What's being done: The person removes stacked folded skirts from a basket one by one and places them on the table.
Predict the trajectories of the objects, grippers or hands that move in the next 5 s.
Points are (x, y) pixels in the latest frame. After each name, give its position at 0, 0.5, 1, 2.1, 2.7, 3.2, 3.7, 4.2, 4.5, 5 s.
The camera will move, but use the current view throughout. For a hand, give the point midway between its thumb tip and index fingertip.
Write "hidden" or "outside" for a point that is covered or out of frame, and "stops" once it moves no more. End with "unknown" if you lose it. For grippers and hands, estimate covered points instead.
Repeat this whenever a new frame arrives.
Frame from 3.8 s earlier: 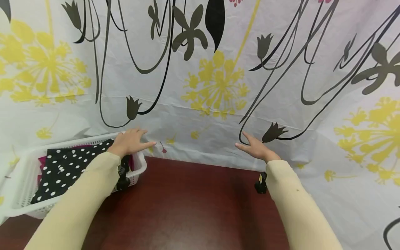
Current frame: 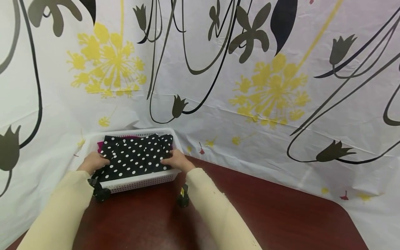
black polka-dot skirt: (136, 156) (137, 156) (135, 155) (148, 140) (177, 136) (201, 138) (218, 143) (230, 148) (234, 151) (240, 162)
right hand: (167, 160) (168, 158) (168, 156) (185, 142) (211, 141) (234, 145) (249, 150) (262, 157) (268, 163) (274, 175)

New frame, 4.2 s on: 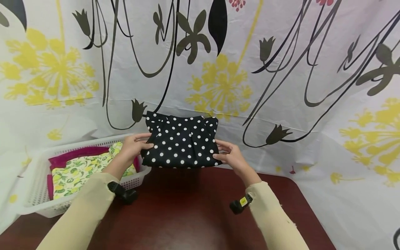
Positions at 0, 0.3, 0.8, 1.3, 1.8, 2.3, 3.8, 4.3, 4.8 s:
black polka-dot skirt: (182, 141) (187, 144) (197, 153) (198, 165) (196, 173) (196, 174) (192, 177) stops
left hand: (155, 140) (163, 142) (173, 150) (176, 162) (175, 170) (175, 173) (175, 173) (172, 170) (163, 164)
right hand: (216, 147) (223, 152) (230, 163) (229, 175) (226, 183) (225, 185) (232, 182) (225, 175) (210, 165)

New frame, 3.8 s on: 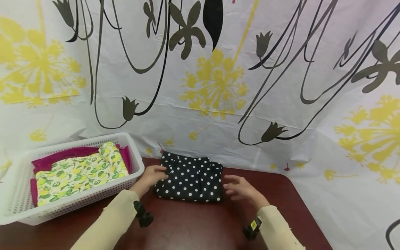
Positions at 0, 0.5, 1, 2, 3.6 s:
left hand: (169, 173) (166, 171) (157, 165) (115, 159) (49, 184)
right hand: (228, 182) (221, 175) (206, 165) (172, 158) (125, 161)

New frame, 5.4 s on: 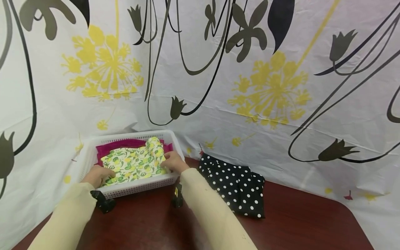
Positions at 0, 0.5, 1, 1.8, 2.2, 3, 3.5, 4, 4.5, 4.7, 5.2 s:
lemon-print skirt: (134, 163) (132, 164) (132, 164) (135, 159) (137, 154) (160, 149) (188, 152) (211, 159) (229, 175) (233, 181) (238, 196)
left hand: (112, 175) (111, 169) (110, 167) (114, 160) (116, 153) (137, 145) (163, 145) (187, 151) (206, 166) (210, 172) (215, 185)
right hand: (165, 163) (165, 160) (166, 159) (170, 154) (175, 150) (198, 148) (226, 154) (251, 165) (271, 184) (275, 192) (280, 211)

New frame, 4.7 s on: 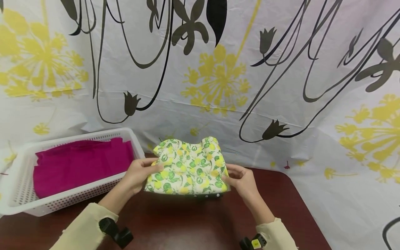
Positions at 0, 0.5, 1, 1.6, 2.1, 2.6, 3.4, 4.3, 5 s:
lemon-print skirt: (188, 167) (193, 181) (193, 196) (188, 205) (188, 209) (187, 209) (182, 202) stops
left hand: (166, 162) (172, 175) (171, 190) (167, 201) (161, 205) (156, 208) (142, 199) (104, 176) (68, 166)
right hand: (225, 172) (230, 187) (229, 204) (224, 215) (224, 220) (227, 221) (230, 195) (193, 165) (156, 151)

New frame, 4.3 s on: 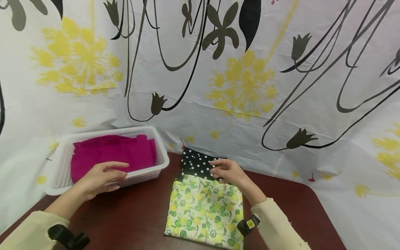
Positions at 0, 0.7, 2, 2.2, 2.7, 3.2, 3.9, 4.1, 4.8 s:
magenta skirt: (113, 156) (113, 156) (113, 156) (113, 156) (115, 157) (115, 158) (116, 158) (116, 157) (122, 156)
left hand: (132, 169) (102, 156) (82, 157) (83, 159) (93, 165) (97, 164) (102, 164) (104, 163) (105, 152)
right hand: (215, 168) (179, 150) (154, 146) (149, 148) (147, 154) (145, 156) (144, 159) (145, 158) (149, 151)

